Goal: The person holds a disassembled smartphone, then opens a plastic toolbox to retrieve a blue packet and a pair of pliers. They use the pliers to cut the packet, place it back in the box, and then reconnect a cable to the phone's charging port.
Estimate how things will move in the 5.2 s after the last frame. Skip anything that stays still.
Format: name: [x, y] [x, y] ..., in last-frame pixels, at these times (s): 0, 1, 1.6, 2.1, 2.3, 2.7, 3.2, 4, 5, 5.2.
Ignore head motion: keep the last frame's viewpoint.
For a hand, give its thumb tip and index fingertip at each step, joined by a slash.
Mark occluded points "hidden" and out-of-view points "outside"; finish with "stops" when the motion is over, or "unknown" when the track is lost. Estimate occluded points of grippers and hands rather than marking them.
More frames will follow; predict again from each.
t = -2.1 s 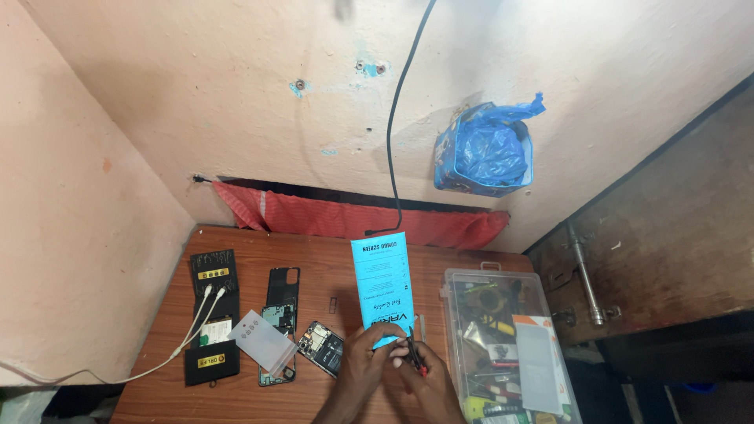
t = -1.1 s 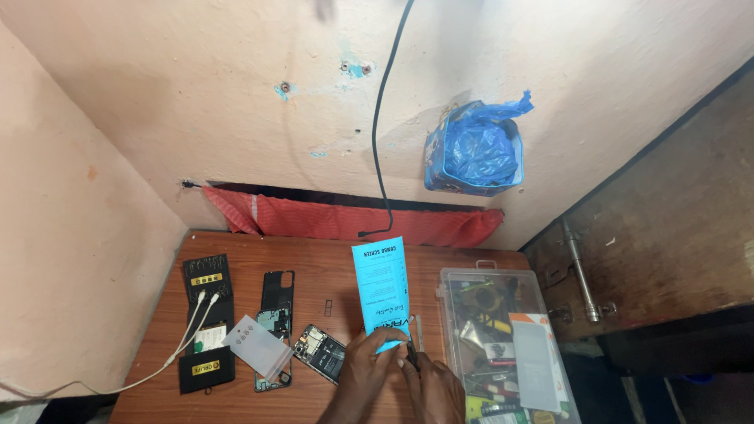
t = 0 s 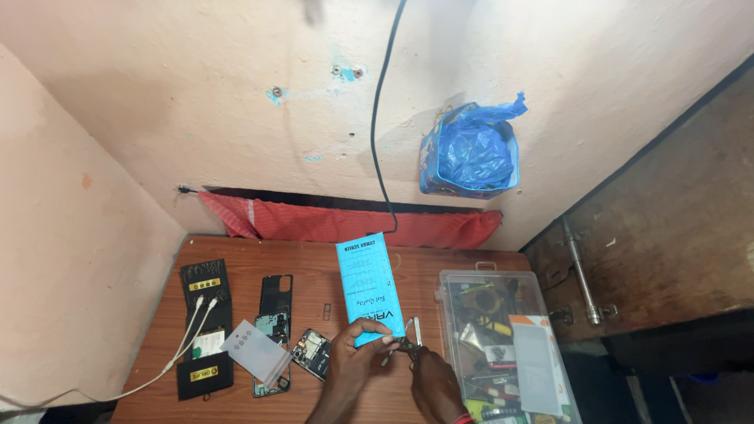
blue packet: [370, 289] [366, 311] [365, 312] [369, 325] [366, 324] [357, 328] [382, 366] [378, 343] [398, 349] [396, 348]
red-handled pliers: [409, 349] hidden hidden hidden hidden hidden [387, 337] stops
left hand: [388, 338]/[388, 334] [384, 354]/[384, 348] [368, 354]/[350, 324] [374, 363]/[374, 349] [383, 361]/[378, 349] [385, 362]/[381, 347] [387, 364]/[385, 357] [396, 368]/[396, 356] [397, 359]/[393, 347] [396, 358]/[392, 346]
right hand: [412, 361]/[417, 359] [395, 364]/[398, 333] [391, 354]/[392, 329] [393, 365]/[388, 347] [396, 357]/[398, 345] [395, 365]/[395, 352] [397, 367]/[397, 368] [401, 369]/[402, 362] [411, 366]/[409, 365] [410, 363]/[410, 355]

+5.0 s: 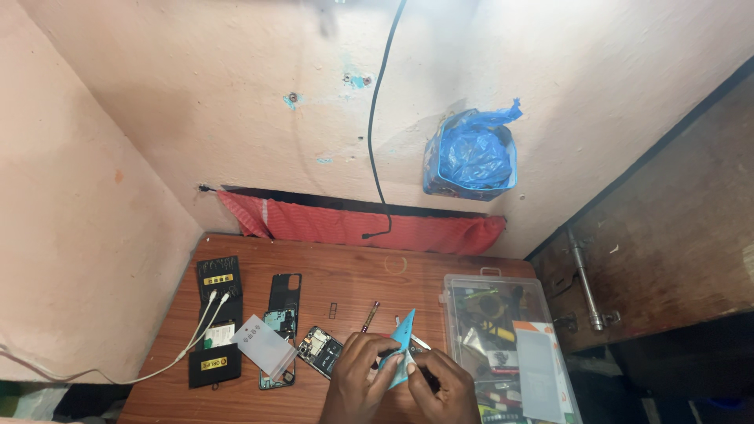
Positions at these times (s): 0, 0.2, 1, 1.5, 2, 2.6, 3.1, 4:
blue packet: [399, 349] [398, 348] [404, 374] [404, 384] [405, 391] [407, 405] [447, 367] [397, 386]
left hand: [397, 357]/[394, 345] [397, 356]/[393, 345] [393, 362]/[395, 359] [392, 370]/[387, 366] [393, 372]/[390, 369] [392, 376]/[389, 375] [393, 365]/[393, 365] [392, 367]/[391, 357]
right hand: [412, 366]/[410, 366] [411, 364]/[412, 357] [403, 365]/[406, 357] [401, 369]/[406, 361] [404, 378]/[406, 365] [402, 381]/[409, 375] [391, 376]/[402, 375] [402, 369]/[405, 362]

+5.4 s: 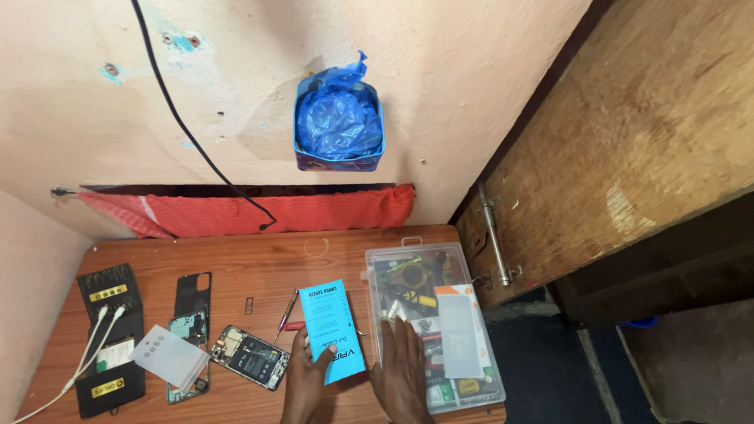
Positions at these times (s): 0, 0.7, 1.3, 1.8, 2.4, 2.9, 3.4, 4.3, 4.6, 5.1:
blue packet: [332, 330] [385, 321] [389, 301] [394, 307] [394, 312] [390, 306] [390, 306] [407, 313] [410, 312] [394, 281]
clear plastic toolbox lid: [431, 324] [496, 307] [505, 300] [518, 304] stops
white and orange packet: [462, 331] [462, 331] [462, 331] [462, 331] [462, 331] [452, 328] [427, 316] [382, 310] [391, 316] [399, 330]
left hand: [333, 348]/[316, 326] [376, 332]/[358, 302] [393, 322]/[376, 292] [390, 336]/[381, 305] [381, 338]/[389, 318] [444, 359]/[428, 330] [421, 328]/[414, 305] [370, 323]/[359, 297] [380, 330]/[360, 300] [388, 344]/[358, 301]
right hand: [377, 365]/[387, 320] [513, 342]/[505, 306] [524, 320]/[525, 304] [479, 352]/[473, 327] [450, 361]/[466, 318] [450, 365]/[461, 330] [467, 341]/[475, 317] [464, 368]/[455, 348] [468, 354]/[462, 340] [466, 314]/[458, 295]

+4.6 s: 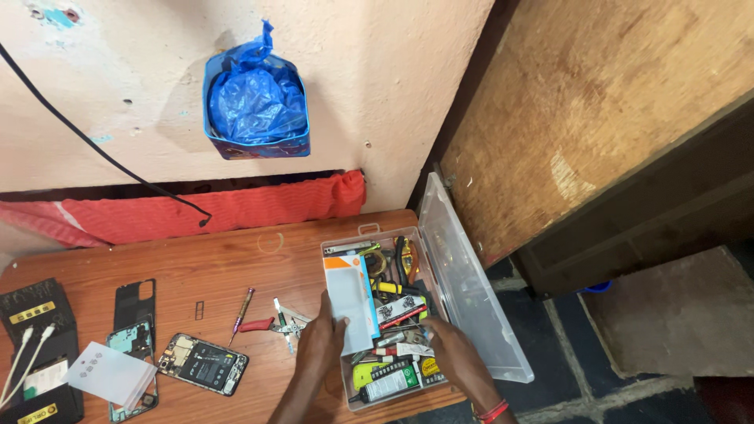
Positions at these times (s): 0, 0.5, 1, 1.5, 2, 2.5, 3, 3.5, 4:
blue packet: [366, 297] [349, 267] [342, 266] [346, 268] [338, 256] [343, 262] stops
clear plastic toolbox lid: [471, 280] [471, 280] [471, 280] [471, 280] [471, 280] [471, 280] [471, 280] [438, 284] [421, 304]
white and orange packet: [350, 303] [359, 316] [356, 317] [359, 318] [350, 294] [354, 296] [355, 296] [353, 305] [353, 305]
small yellow and white sachet: [413, 350] [413, 350] [413, 350] [413, 350] [419, 332] [419, 323] [420, 315] [429, 343] [429, 343]
left hand: [345, 319]/[323, 291] [355, 332]/[321, 292] [349, 332]/[314, 295] [361, 339]/[332, 295] [355, 334]/[367, 305] [352, 337]/[363, 310] [353, 346]/[362, 324] [335, 348]/[339, 335] [238, 373]/[241, 369]
right hand: [432, 333]/[426, 320] [430, 294]/[421, 276] [422, 293]/[410, 276] [421, 302]/[414, 278] [428, 325]/[414, 307] [412, 349]/[407, 342] [421, 341]/[422, 335] [379, 370]/[370, 353] [298, 413]/[306, 391]

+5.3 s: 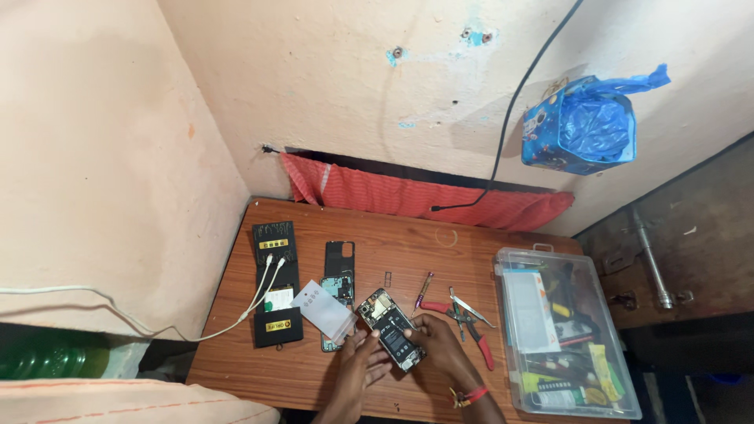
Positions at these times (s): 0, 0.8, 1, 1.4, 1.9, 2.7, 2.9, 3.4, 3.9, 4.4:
disassembled smartphone: [391, 329] [421, 307] [438, 302] [471, 305] [405, 289] [399, 292] [405, 289] [416, 275] [423, 271] [430, 270]
black charging cable: [508, 115] [508, 115] [508, 115] [508, 115] [508, 115] [606, 133] [623, 141] [630, 135] [634, 140] [624, 149]
left hand: [376, 334]/[366, 334] [407, 289]/[396, 278] [420, 291]/[409, 269] [437, 341]/[433, 262] [374, 303]/[376, 268] [348, 302]/[374, 259] [368, 301]/[381, 258] [410, 295]/[391, 255] [414, 286]/[399, 261] [417, 282]/[409, 269]
right hand: [405, 332]/[406, 332] [442, 354]/[431, 309] [459, 337]/[449, 306] [477, 329]/[476, 303] [456, 232]/[461, 213] [443, 309]/[438, 296] [446, 317]/[443, 305] [452, 309]/[451, 297] [457, 306]/[457, 293] [457, 307]/[457, 294]

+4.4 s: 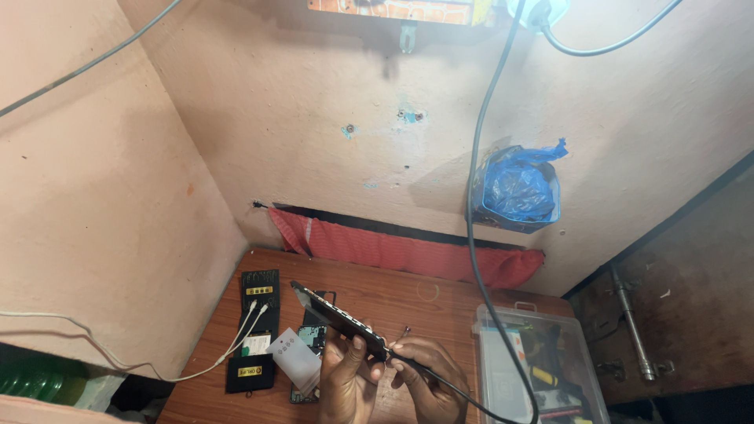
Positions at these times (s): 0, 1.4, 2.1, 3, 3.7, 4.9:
disassembled smartphone: [341, 320] [351, 320] [363, 322] [369, 327] [369, 299] [346, 298]
black charging cable: [470, 224] [483, 208] [500, 199] [496, 202] [491, 196] [481, 213]
left hand: [358, 335]/[358, 322] [378, 334]/[358, 304] [385, 340]/[365, 311] [389, 345]/[370, 314] [387, 314]/[370, 287] [364, 309]/[353, 287]
right hand: [397, 363]/[397, 350] [408, 359]/[405, 339] [418, 369]/[410, 366] [419, 362]/[417, 351] [414, 329]/[417, 321] [394, 315]/[395, 311]

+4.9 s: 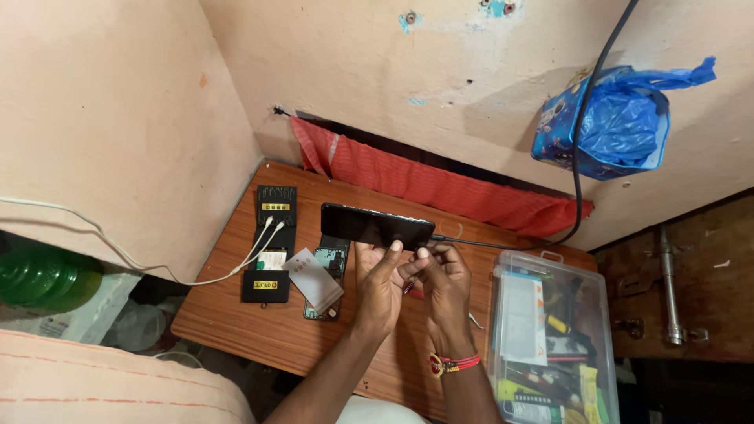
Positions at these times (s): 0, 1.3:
left hand: [398, 242]/[385, 217] [384, 253]/[382, 226]

